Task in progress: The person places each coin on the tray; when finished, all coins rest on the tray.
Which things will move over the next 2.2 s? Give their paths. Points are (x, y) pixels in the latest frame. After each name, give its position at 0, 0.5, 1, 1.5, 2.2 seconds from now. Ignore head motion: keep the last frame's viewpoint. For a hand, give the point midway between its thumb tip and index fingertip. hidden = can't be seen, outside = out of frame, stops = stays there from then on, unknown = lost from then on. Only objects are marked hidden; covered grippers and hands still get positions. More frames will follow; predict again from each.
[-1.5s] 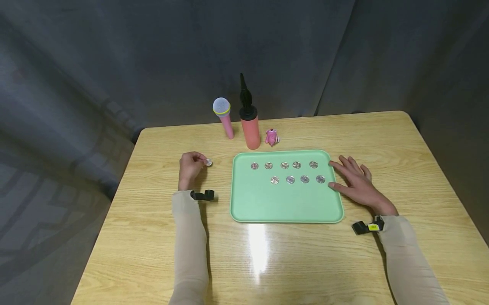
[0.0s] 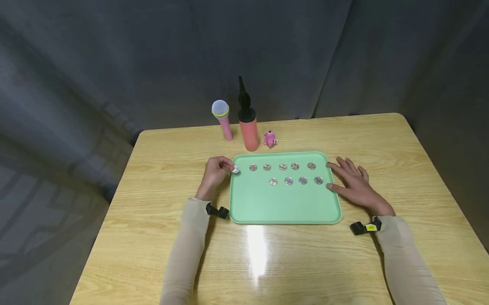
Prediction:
silver coin: (236, 170) (247, 173) (252, 176) (256, 180) hidden
left hand: (235, 167) (244, 171) (251, 174) (255, 178) unknown

